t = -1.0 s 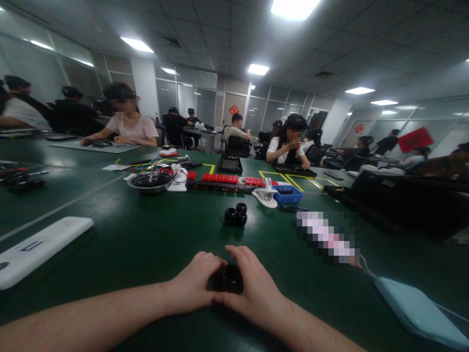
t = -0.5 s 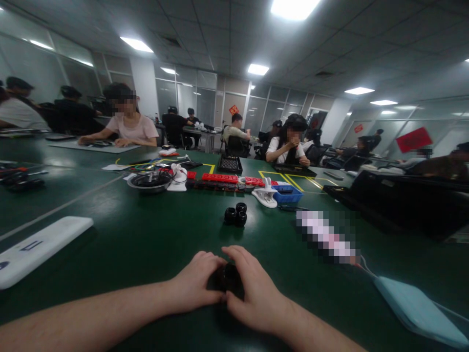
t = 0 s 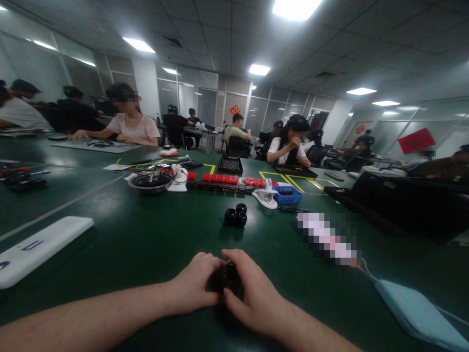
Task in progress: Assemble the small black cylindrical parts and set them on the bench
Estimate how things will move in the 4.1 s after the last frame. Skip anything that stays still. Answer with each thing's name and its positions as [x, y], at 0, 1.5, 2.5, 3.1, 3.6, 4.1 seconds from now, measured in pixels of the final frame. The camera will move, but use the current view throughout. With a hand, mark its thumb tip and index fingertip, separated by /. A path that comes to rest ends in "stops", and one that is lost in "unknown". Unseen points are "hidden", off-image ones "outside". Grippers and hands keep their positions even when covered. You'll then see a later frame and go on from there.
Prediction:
right hand: [201, 291]/[191, 251] [191, 297]/[193, 246] [193, 291]/[191, 262] [193, 290]/[193, 260] [190, 296]/[196, 245] [199, 292]/[190, 251]

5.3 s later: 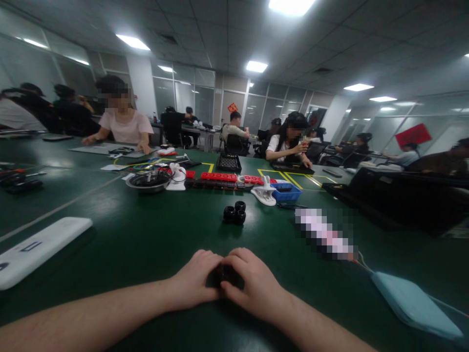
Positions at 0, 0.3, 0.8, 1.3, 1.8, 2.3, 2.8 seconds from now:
right hand: [197, 284]/[190, 266] [192, 287]/[192, 256] [199, 283]/[188, 256] [192, 284]/[193, 255] [194, 287]/[193, 252] [196, 292]/[191, 246] [203, 283]/[191, 251]

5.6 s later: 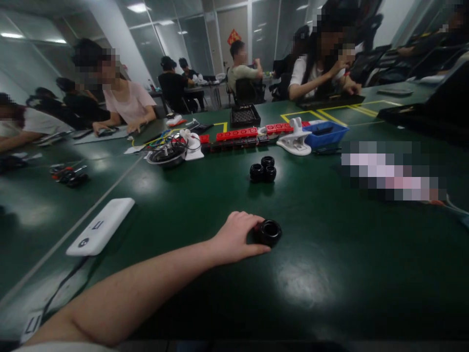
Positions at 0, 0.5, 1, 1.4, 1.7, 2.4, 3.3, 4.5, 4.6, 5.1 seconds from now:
left hand: [240, 250]/[236, 224] [239, 249]/[237, 224] [239, 249]/[237, 225] [236, 249]/[235, 228] [233, 248]/[234, 232] [237, 251]/[238, 230] [239, 248]/[232, 233] [240, 249]/[234, 231] stops

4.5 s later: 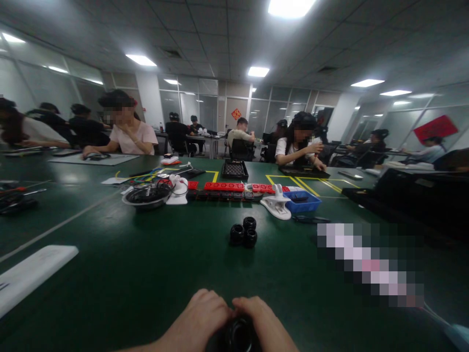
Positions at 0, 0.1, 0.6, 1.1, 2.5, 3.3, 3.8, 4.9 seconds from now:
right hand: [199, 342]/[197, 305] [199, 349]/[194, 309] outside/[196, 311] outside/[201, 312] outside/[193, 317] outside/[199, 310] outside/[200, 311] outside/[201, 311]

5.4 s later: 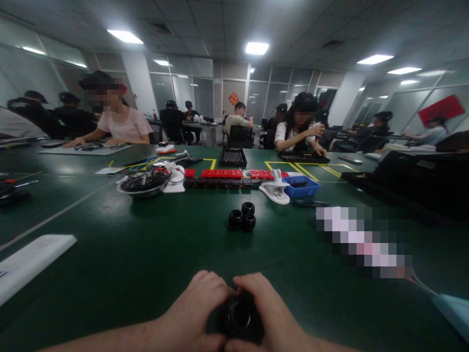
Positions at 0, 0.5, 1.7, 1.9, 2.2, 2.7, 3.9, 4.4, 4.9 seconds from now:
right hand: outside/[202, 284] outside/[198, 282] [208, 347]/[199, 293] outside/[197, 286] [206, 347]/[198, 295] [208, 345]/[200, 294] outside/[195, 287] outside/[201, 287] outside/[199, 287]

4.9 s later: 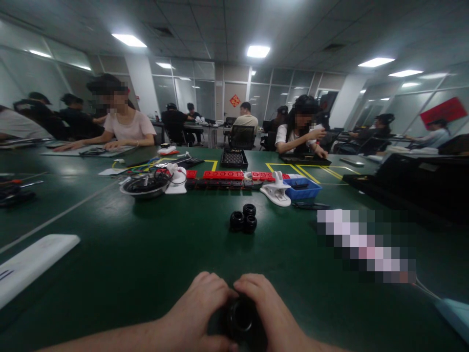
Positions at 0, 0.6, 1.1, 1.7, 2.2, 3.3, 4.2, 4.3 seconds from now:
black cylindrical body: [237, 320] [236, 316] [240, 316] [137, 248] [84, 275] stops
black ring nut: [241, 317] [240, 313] [262, 309] [268, 276] [272, 291] [103, 225] [96, 254] [96, 254]
left hand: [201, 350]/[207, 309] [208, 350]/[208, 307] [206, 341]/[201, 308] [91, 262]/[87, 246] [135, 283]/[132, 248] [52, 233]/[57, 224] [159, 239]/[155, 211] [202, 261]/[200, 234]
right hand: outside/[200, 288] [211, 348]/[207, 284] [218, 318]/[220, 274] [219, 275]/[219, 255] [221, 289]/[217, 256] [215, 303]/[205, 289] [218, 302]/[207, 292] [224, 292]/[214, 274]

